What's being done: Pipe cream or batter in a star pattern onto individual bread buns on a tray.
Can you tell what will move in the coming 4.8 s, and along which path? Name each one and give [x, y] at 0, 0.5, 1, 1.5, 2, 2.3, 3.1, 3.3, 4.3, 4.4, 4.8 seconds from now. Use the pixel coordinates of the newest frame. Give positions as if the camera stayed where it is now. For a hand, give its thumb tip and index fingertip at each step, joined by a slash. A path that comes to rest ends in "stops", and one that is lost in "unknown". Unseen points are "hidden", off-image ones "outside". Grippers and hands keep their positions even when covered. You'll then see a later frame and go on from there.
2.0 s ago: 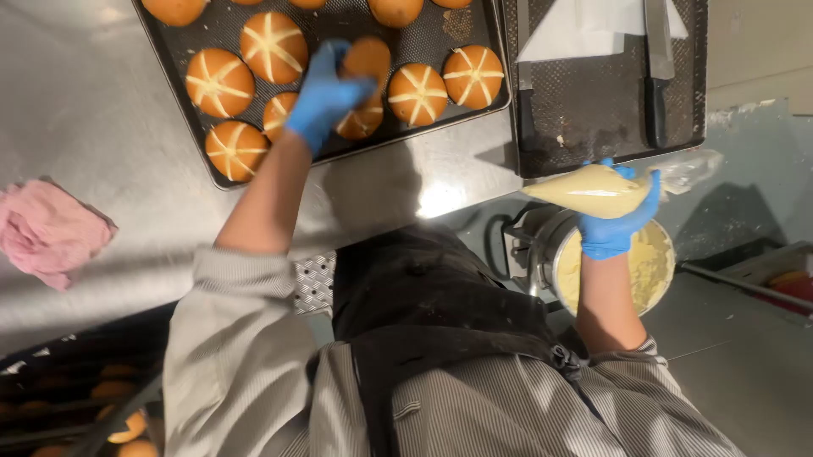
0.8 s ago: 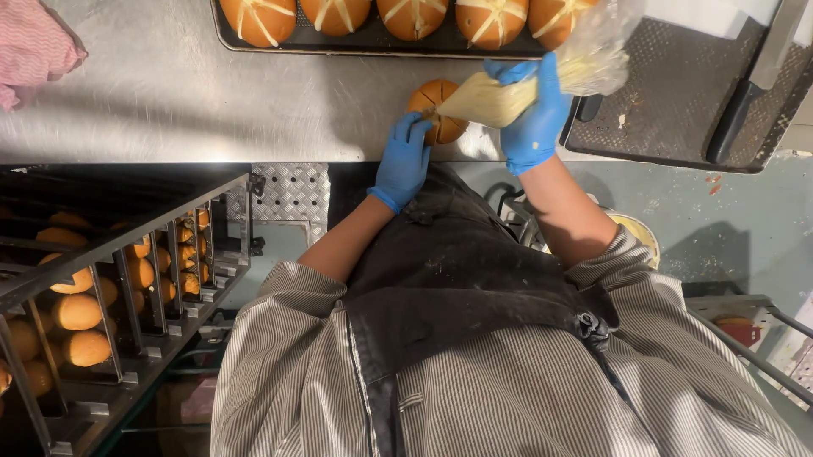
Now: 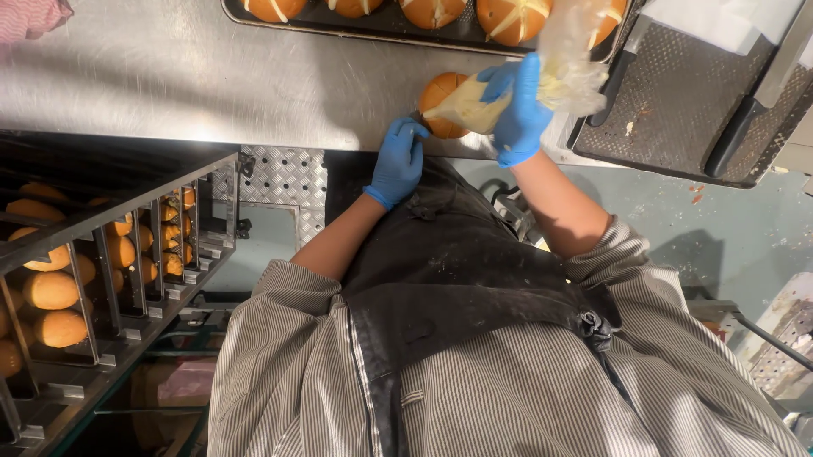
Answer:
piping bag of cream: [489, 102] [553, 89] [526, 114] [493, 118] [527, 110] [596, 88] [511, 114] [500, 115] [604, 94] [588, 106] [512, 122]
round scored bun: [446, 104] [452, 114] [456, 117] [453, 118] [458, 116] [464, 108] stops
left hand: [416, 145]/[423, 133] [413, 128]/[436, 97] [428, 153]/[441, 112] [426, 158]/[422, 111] [417, 128]/[444, 89] [441, 138]/[446, 103] [441, 142]/[443, 119] [439, 145]/[439, 124] [424, 149]/[444, 114] [428, 152]/[443, 111] [444, 161]/[446, 112]
right hand: [530, 62]/[503, 87] [628, 43]/[605, 60] [593, 76]/[557, 106] [536, 82]/[506, 114] [590, 67]/[556, 93] [676, 57]/[639, 65] [563, 83]/[526, 108] [547, 77]/[515, 107] [685, 79]/[659, 76] [676, 86]/[654, 85] [553, 89]/[519, 116]

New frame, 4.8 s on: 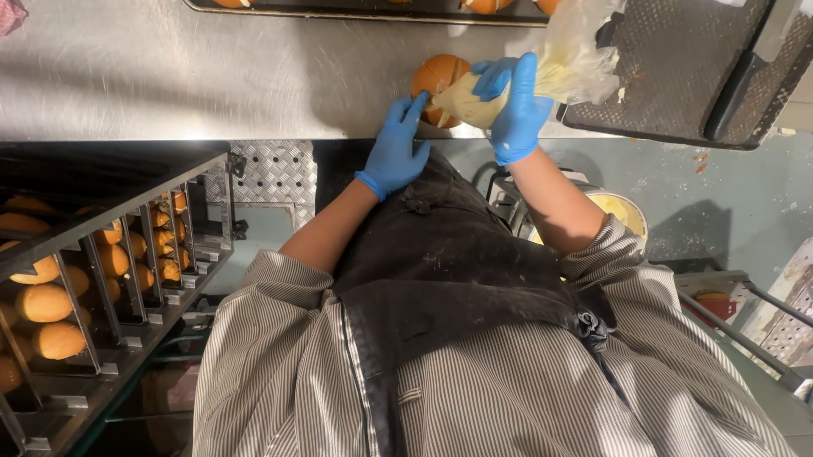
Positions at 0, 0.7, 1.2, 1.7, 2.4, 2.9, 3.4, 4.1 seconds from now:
piping bag of cream: [489, 95] [503, 86] [560, 78] [482, 104] [496, 101] [598, 65] [463, 122] [501, 111]
round scored bun: [441, 89] [446, 93] [442, 106] [437, 106] [440, 104] [433, 115] [433, 113] [442, 112]
left hand: [426, 144]/[423, 91] [405, 111]/[432, 71] [410, 144]/[422, 110] [424, 148]/[417, 97] [401, 121]/[430, 75] [400, 145]/[415, 109] [405, 149]/[412, 106] [416, 144]/[411, 113]
right hand: [530, 56]/[497, 89] [561, 36]/[522, 66] [635, 33]/[614, 48] [528, 63]/[497, 105] [542, 54]/[513, 95] [680, 35]/[656, 53] [507, 88]/[479, 120] [570, 68]/[534, 106]

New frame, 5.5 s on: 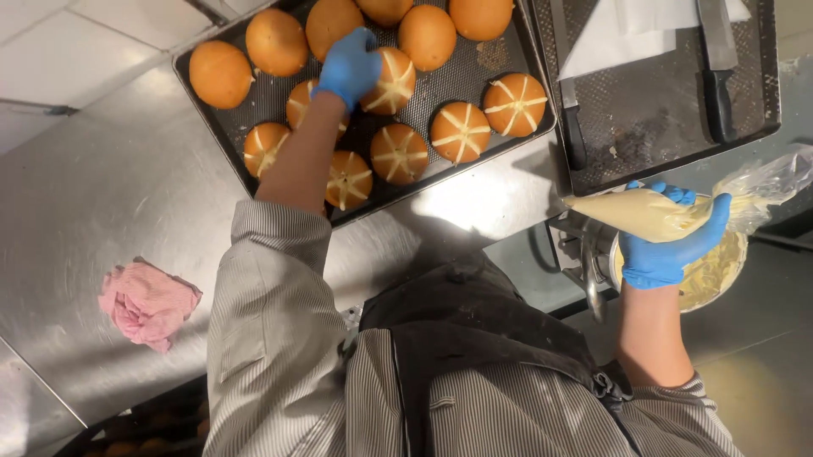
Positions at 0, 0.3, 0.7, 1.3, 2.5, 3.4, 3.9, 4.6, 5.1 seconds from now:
piping bag of cream: [650, 213] [659, 217] [678, 226] [627, 192] [537, 203] [518, 219] [534, 214] [540, 211] [594, 168]
round scored bun: [386, 80] [367, 75] [367, 75] [367, 75] hidden hidden hidden hidden hidden
round scored bun: [427, 37] [434, 37] [463, 68] [473, 216] [489, 214] [486, 214] [498, 212] stops
left hand: [375, 59]/[378, 46] [440, 65]/[441, 9] [459, 100]/[471, 33] [485, 251]/[470, 223] [495, 256]/[479, 224] [475, 260]/[462, 237] [466, 245]/[478, 221] [466, 243]/[461, 216] [471, 242]/[484, 216]
right hand: [731, 199]/[688, 203] [738, 206]/[697, 214] [763, 209]/[718, 219] [689, 151]/[656, 168] [571, 154]/[557, 187] [544, 182]/[536, 207] [562, 179]/[544, 203] [571, 172]/[555, 200] [643, 118]/[613, 141]

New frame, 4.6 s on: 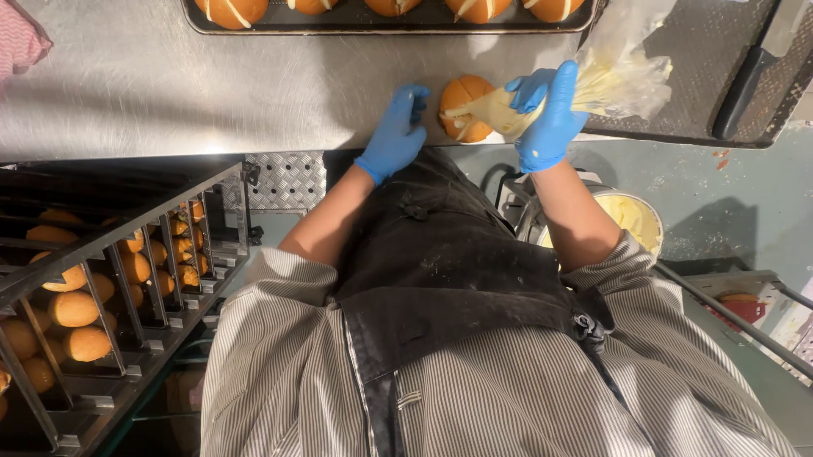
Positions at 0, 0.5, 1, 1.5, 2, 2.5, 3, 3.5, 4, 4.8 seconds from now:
piping bag of cream: [514, 109] [592, 86] [501, 110] [494, 111] [589, 82] [523, 119] [471, 118] [541, 105] [535, 102] [478, 131]
round scored bun: [467, 108] [463, 111] [459, 110] [462, 110] [461, 111] [451, 121] [449, 120] [447, 118] [442, 123] [445, 125]
left hand: [418, 131]/[427, 95] [425, 128]/[451, 102] [434, 145]/[441, 102] [420, 137]/[428, 109] [418, 113]/[443, 98] [417, 151]/[432, 115] [415, 149]/[422, 112] [411, 110]/[436, 99] [414, 153]/[420, 113] [415, 157]/[413, 121]
right hand: [572, 69]/[536, 103] [673, 42]/[629, 57] [544, 70]/[517, 109] [534, 69]/[509, 107] [657, 48]/[618, 55] [571, 79]/[541, 108] [499, 82]/[478, 109] [612, 57]/[577, 80] [596, 65]/[563, 84] [515, 102]/[490, 130]

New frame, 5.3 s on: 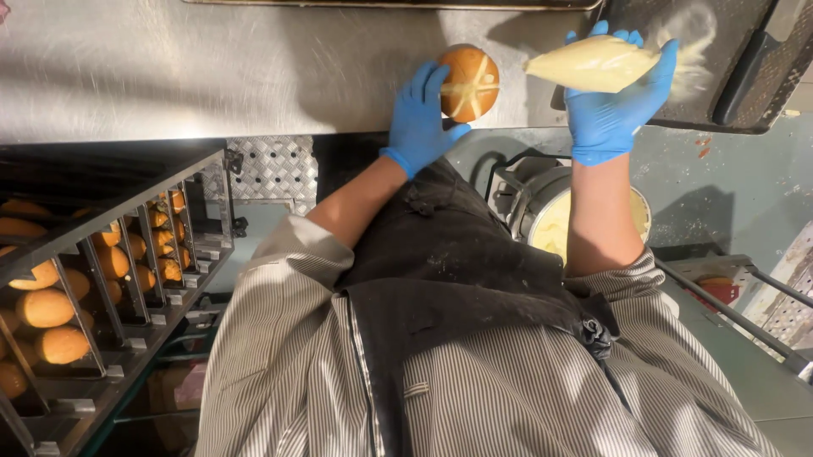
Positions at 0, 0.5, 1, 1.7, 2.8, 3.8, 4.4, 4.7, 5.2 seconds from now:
piping bag of cream: [597, 63] [593, 100] [566, 94] [477, 100] [624, 163] [586, 199] [625, 140] [617, 92] [555, 90]
round scored bun: [466, 84] [461, 86] [455, 93] [448, 96] [490, 21] outside outside hidden hidden
round scored bun: hidden hidden hidden hidden outside outside [459, 104] [450, 91] [452, 91]
left hand: [467, 127]/[443, 66] [439, 138]/[436, 91] [442, 137]/[439, 92] [424, 122]/[410, 99] [456, 25]/[471, 1] outside [439, 131]/[471, 86] [445, 142]/[438, 92] [450, 148]/[442, 101]
right hand: [677, 42]/[641, 42] [675, 66]/[635, 79] [642, 53]/[614, 68] [514, 64]/[485, 98] [694, 156]/[656, 158] [647, 204]/[620, 198] [701, 122]/[661, 116] [725, 75]/[667, 49] [606, 56]/[582, 63]

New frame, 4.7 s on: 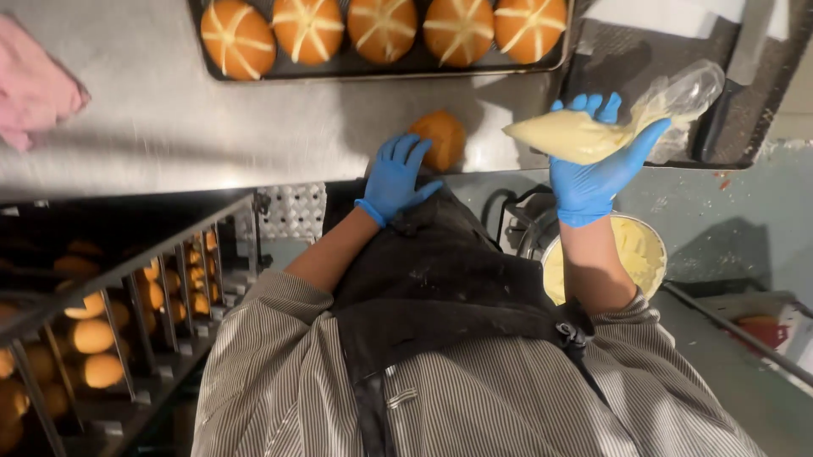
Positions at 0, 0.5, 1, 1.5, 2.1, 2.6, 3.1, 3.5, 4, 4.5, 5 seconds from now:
piping bag of cream: [578, 136] [524, 136] [491, 133] [468, 135] [476, 137] [484, 139] [485, 135] [554, 118] [506, 145] [468, 137] [508, 131]
round scored bun: [436, 140] [440, 139] [446, 139] [445, 136] [445, 138] [455, 143] [457, 137] [461, 139] [462, 146] [453, 142] [461, 139]
left hand: [437, 183]/[426, 141] [443, 188]/[434, 147] [454, 195]/[434, 144] [433, 186]/[420, 151] [417, 160]/[416, 122] [423, 177]/[437, 146] [413, 167]/[423, 134] [428, 161]/[445, 132] [434, 175]/[446, 134] [419, 173]/[427, 137] [428, 145]/[456, 116]
right hand: [668, 118]/[616, 98] [564, 106]/[545, 113] [529, 93]/[505, 119] [489, 97]/[475, 130] [502, 97]/[485, 122] [515, 99]/[496, 127] [512, 97]/[495, 125] [615, 80]/[577, 89] [543, 110]/[519, 135] [490, 106]/[473, 128] [557, 85]/[532, 114]

